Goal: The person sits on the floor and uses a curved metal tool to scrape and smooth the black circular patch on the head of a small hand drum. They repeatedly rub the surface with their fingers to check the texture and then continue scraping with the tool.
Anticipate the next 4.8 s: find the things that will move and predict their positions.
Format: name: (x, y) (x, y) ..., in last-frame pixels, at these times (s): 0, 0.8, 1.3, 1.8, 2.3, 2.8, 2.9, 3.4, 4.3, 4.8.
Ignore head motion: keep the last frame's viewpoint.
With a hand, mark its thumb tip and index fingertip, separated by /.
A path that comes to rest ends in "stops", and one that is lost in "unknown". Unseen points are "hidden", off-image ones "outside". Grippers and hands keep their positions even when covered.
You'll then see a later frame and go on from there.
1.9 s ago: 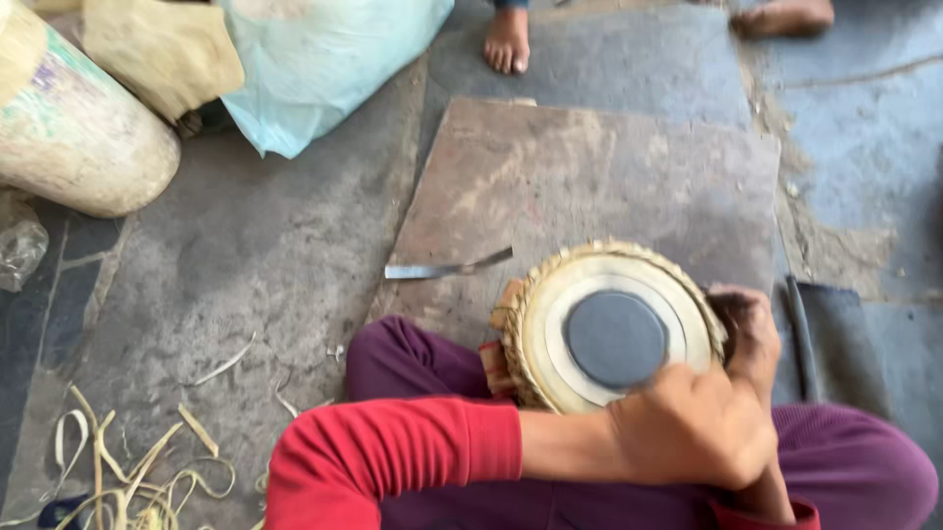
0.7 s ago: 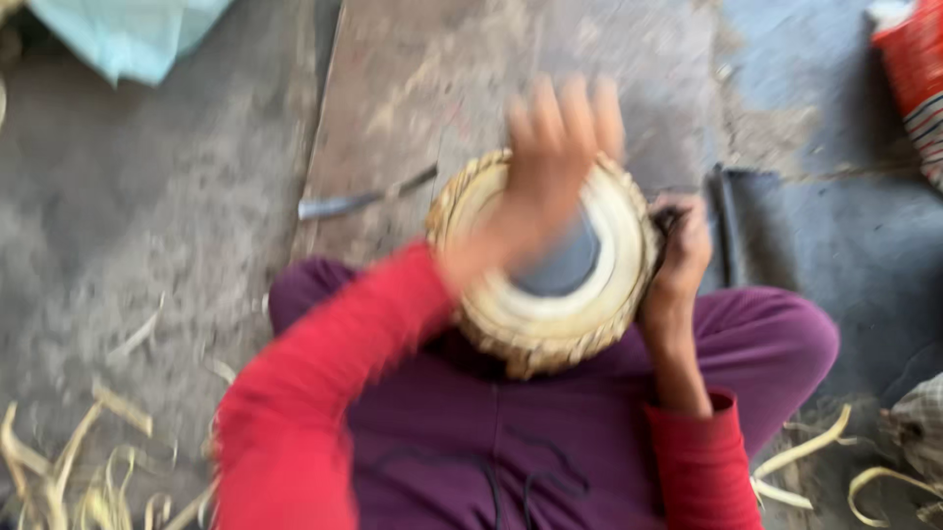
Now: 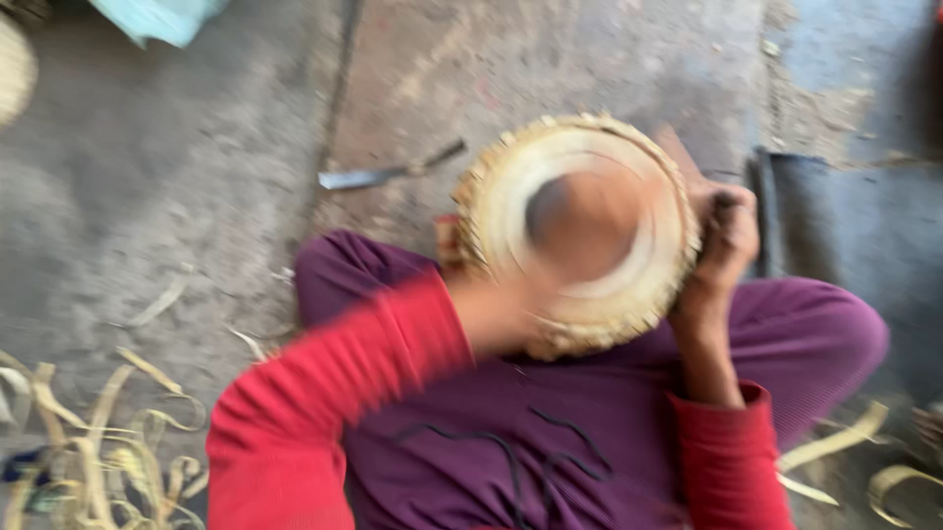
small tabla hand drum: (575, 236) (582, 223) (564, 196) (568, 205) (570, 217) (575, 220) (575, 220) (575, 220) (575, 220) (580, 241)
smooth black polishing stone: hidden hidden hidden hidden hidden (725, 277) (800, 318) (757, 472) (754, 465) (635, 219)
left hand: (638, 200)/(640, 215) (657, 163)/(659, 180) (632, 85)/(637, 100) (611, 74)/(619, 90) (510, 67)/(519, 72) (770, 254)/(743, 256) (850, 327)/(819, 309) (665, 222)/(624, 139) (619, 406)/(639, 351) (552, 159)/(548, 91)
right hand: (726, 207)/(703, 196) (718, 243)/(699, 224) (696, 193)/(688, 178) (690, 217)/(685, 198) (702, 223)/(697, 211) (676, 290)/(699, 252) (671, 328)/(694, 294) (735, 444)/(767, 446) (784, 442)/(813, 432) (710, 181)/(696, 128)

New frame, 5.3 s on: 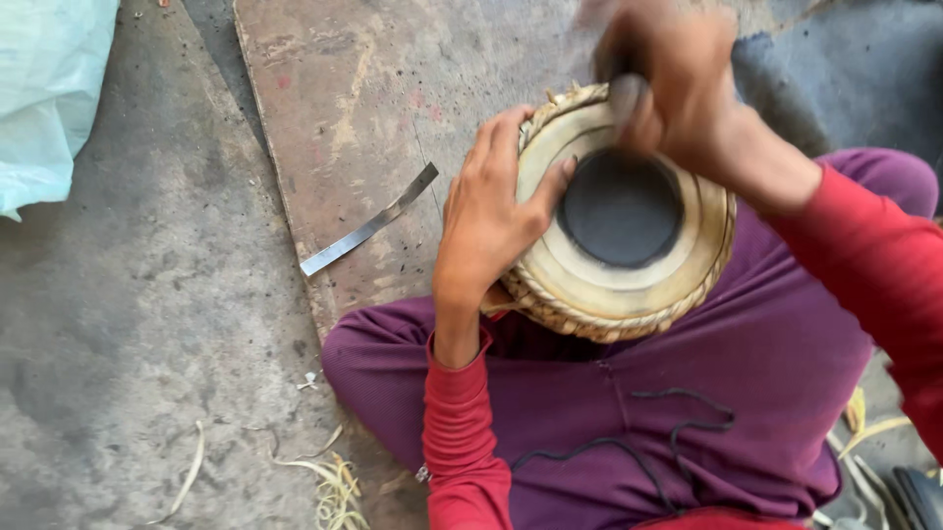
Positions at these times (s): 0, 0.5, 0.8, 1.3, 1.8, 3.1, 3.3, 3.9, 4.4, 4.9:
smooth black polishing stone: (619, 59) (585, 243) hidden hidden hidden hidden (608, 60) (686, 67) hidden hidden
left hand: (563, 163)/(524, 106) (562, 157)/(517, 107) (517, 140)/(471, 118) (464, 154)/(415, 140) (512, 148)/(508, 114) (511, 142)/(501, 111) (528, 142)/(516, 106) (522, 139)/(525, 97) (515, 149)/(500, 97) (504, 159)/(507, 119)
right hand: (598, 128)/(607, 68) (585, 191)/(585, 128) (565, 217)/(558, 156) (548, 230)/(540, 171) (542, 175)/(543, 117) (555, 269)/(544, 211) (579, 158)/(584, 102) (636, 171)/(643, 113) (626, 186)/(629, 130) (593, 259)/(590, 201)

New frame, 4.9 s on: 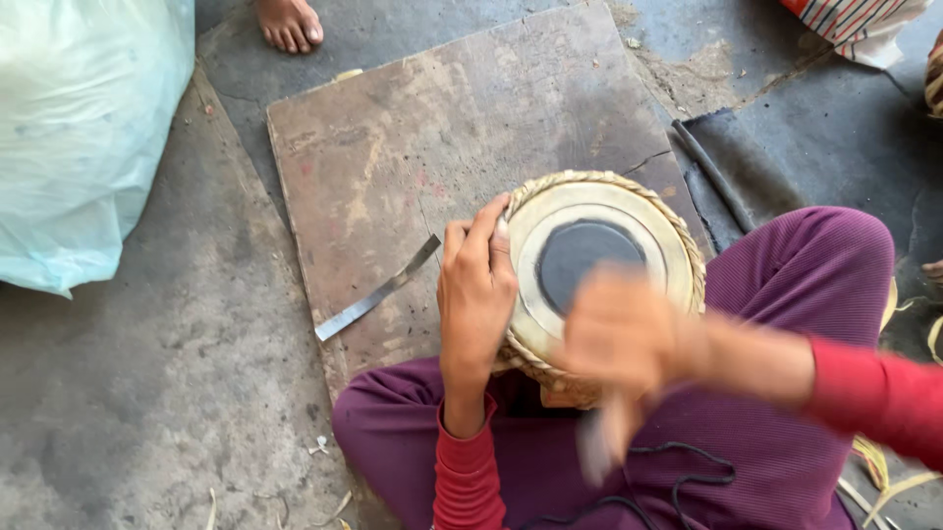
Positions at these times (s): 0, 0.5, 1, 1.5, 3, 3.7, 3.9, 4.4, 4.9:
small tabla hand drum: (595, 280) (600, 280) (595, 290) (598, 290) (588, 280) (575, 275) stops
smooth black polishing stone: hidden hidden (584, 166) hidden (514, 261) hidden hidden hidden hidden
left hand: (498, 233)/(499, 199) (499, 237)/(501, 201) (501, 239)/(503, 201) (502, 237)/(505, 206) (503, 232)/(497, 232) (588, 240)/(598, 236) (537, 195)/(544, 189) (522, 168)/(528, 163) (543, 207)/(549, 201)
right hand: (580, 321)/(574, 268) (586, 333)/(578, 280) (553, 248)/(558, 202) (548, 311)/(541, 262) (808, 206)/(731, 162) (694, 297)/(672, 223) (685, 286)/(663, 219) (677, 273)/(663, 211) (678, 267)/(672, 216)

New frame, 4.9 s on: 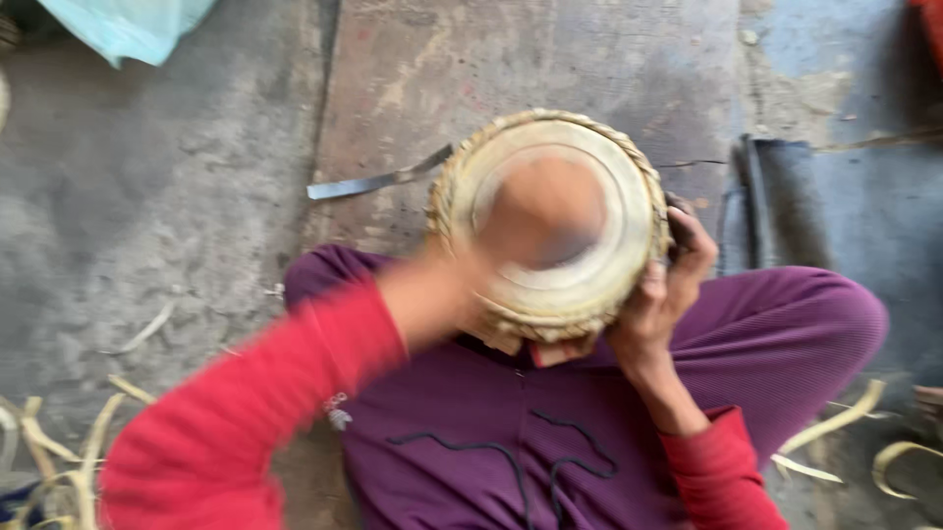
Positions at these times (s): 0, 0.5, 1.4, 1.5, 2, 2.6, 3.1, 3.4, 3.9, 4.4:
small tabla hand drum: (548, 227) (548, 234) (549, 239) (545, 233) (539, 238) (546, 223) (518, 195) (506, 193) (456, 201) (505, 205)
left hand: (557, 150)/(564, 147) (571, 169)/(578, 165) (569, 171)/(574, 166) (556, 158)/(561, 153) (546, 171)/(549, 166) (520, 112)/(523, 106) (513, 84)/(515, 77) (472, 85)/(474, 81) (445, 106)/(447, 105) (498, 68)/(506, 55)
right hand: (656, 261)/(678, 213) (656, 266)/(677, 216) (666, 280)/(682, 217) (653, 284)/(673, 219) (641, 283)/(663, 220) (641, 264)/(666, 206) (615, 213)/(637, 167) (586, 202)/(614, 158) (515, 224)/(555, 175) (582, 242)/(614, 193)

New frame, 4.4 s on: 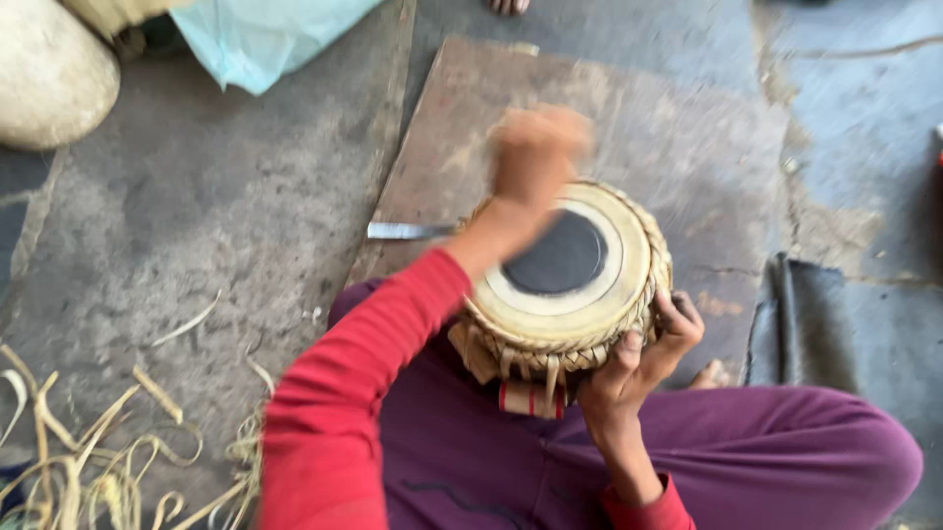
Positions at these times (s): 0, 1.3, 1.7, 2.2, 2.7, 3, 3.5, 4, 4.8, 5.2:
small tabla hand drum: (560, 280) (604, 285) (600, 288) (599, 292) (606, 263) (603, 269) (611, 283) (607, 278) (588, 260) (602, 278)
left hand: (569, 156)/(578, 147) (638, 156)/(645, 158) (603, 178)/(608, 181) (609, 195)/(608, 202) (618, 190)/(620, 193) (617, 198)/(619, 199) (625, 149)/(632, 144) (637, 167)/(643, 163) (648, 185)/(651, 185) (601, 169)/(602, 171)
right hand: (628, 328)/(662, 288) (689, 339)/(701, 308) (696, 343)/(704, 309) (709, 322)/(707, 287) (735, 284)/(716, 253) (736, 296)/(718, 261) (727, 309)/(714, 279) (726, 303)/(712, 275) (717, 295)/(707, 265) (711, 303)/(706, 269)

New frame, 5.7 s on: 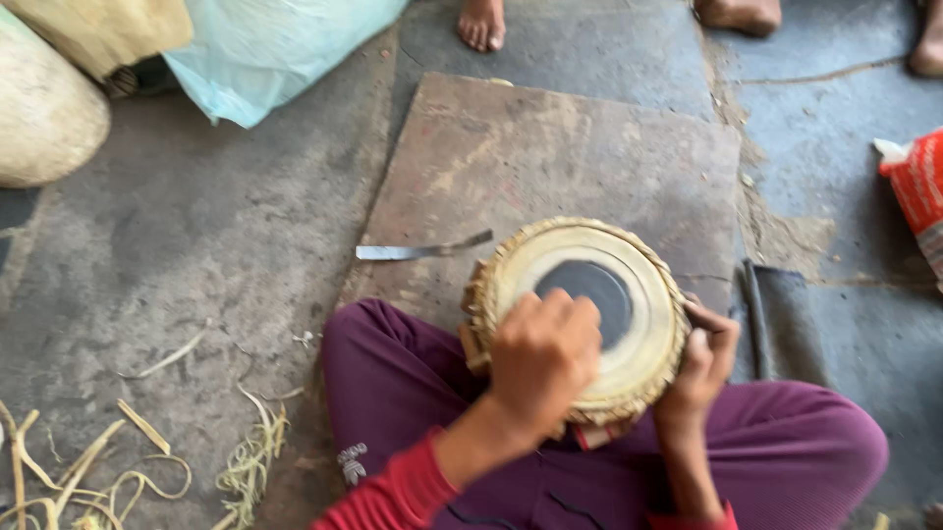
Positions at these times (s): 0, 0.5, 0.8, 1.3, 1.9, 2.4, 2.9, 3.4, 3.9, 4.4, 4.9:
small tabla hand drum: (579, 321) (580, 317) (580, 317) (580, 317) (580, 317) (600, 320) (601, 325) (600, 322) (597, 322) (639, 329) (636, 313)
smooth black polishing stone: hidden (617, 310) (687, 322) (737, 323) (647, 304) (561, 315) (644, 224) (616, 270) (587, 318) (732, 283) (693, 292)
left hand: (585, 318)/(581, 320) (540, 356)/(511, 334) (540, 336)/(530, 313) (668, 387)/(662, 357) (543, 261)/(549, 229) (566, 269)/(556, 227) (571, 276)/(556, 235) (565, 280)/(544, 241) (561, 273)/(529, 244) (601, 300)/(595, 272) (627, 303)/(618, 252)
right hand: (695, 326)/(692, 299) (603, 278)/(617, 262) (716, 247)/(721, 235) (849, 275)/(804, 261) (667, 227)/(679, 217) (577, 253)/(580, 234) (609, 286)/(612, 248) (614, 289)/(608, 241) (612, 308)/(606, 262) (734, 284)/(739, 246) (731, 292)/(720, 255)

